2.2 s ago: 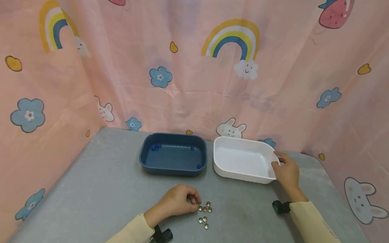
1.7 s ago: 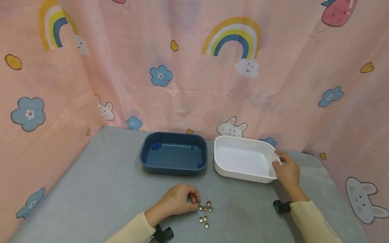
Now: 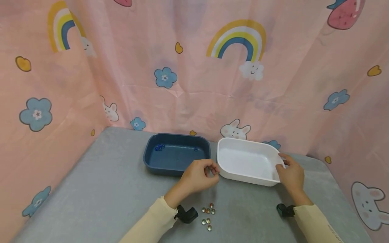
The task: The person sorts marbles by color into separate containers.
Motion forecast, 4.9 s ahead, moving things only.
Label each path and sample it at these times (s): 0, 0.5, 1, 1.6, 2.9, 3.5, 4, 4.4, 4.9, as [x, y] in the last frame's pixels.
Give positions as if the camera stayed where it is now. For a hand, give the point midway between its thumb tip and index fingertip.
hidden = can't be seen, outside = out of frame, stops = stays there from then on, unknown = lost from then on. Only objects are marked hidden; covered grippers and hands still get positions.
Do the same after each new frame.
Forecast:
clear amber glass marble: [218, 173] [224, 161] [232, 154] [246, 152] [247, 158] hidden hidden hidden hidden
left hand: [223, 174] [229, 161] [237, 155] [251, 153] [251, 160] [248, 162] [249, 163] [252, 158] [252, 153]

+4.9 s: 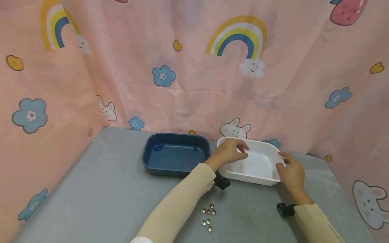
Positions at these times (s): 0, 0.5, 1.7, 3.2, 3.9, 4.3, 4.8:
left hand: [252, 153] [247, 156] [229, 183] [210, 210] [210, 210] [210, 211] [210, 202]

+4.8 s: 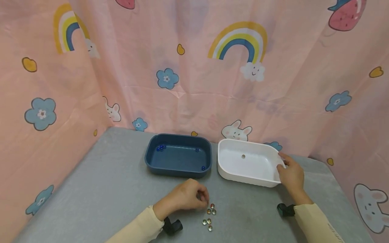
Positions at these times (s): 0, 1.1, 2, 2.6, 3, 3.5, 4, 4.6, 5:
clear amber glass marble: [207, 204] [224, 167] [236, 156] [241, 156] [242, 159] hidden hidden hidden [225, 160]
left hand: [211, 202] [229, 167] [242, 158] [247, 158] [248, 163] [245, 166] [243, 166] [244, 165] [250, 158]

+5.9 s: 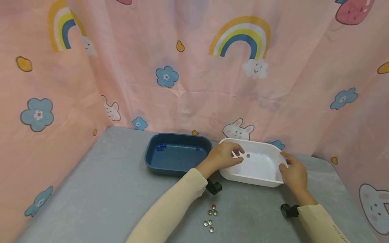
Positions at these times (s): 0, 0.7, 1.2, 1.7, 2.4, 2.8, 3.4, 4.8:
reddish amber glass marble: [213, 207] [213, 207] [213, 207] [213, 207] [215, 206] [215, 206] [215, 206] [221, 192]
left hand: [248, 156] [242, 166] [239, 181] [228, 191] [221, 203] [221, 205] [220, 206] [225, 190]

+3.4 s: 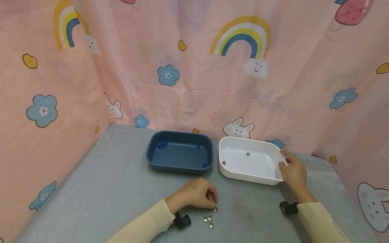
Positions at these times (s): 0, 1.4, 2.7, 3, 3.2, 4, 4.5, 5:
reddish amber glass marble: [215, 203] [221, 189] [236, 169] [240, 165] [242, 163] [248, 161] [250, 160] [249, 164]
left hand: [219, 203] [225, 187] [240, 170] [246, 165] [248, 163] [254, 161] [254, 161] [253, 164]

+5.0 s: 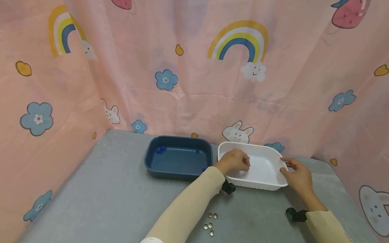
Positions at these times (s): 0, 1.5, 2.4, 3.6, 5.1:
left hand: [252, 168] [255, 166] [250, 169] [240, 183] [218, 208]

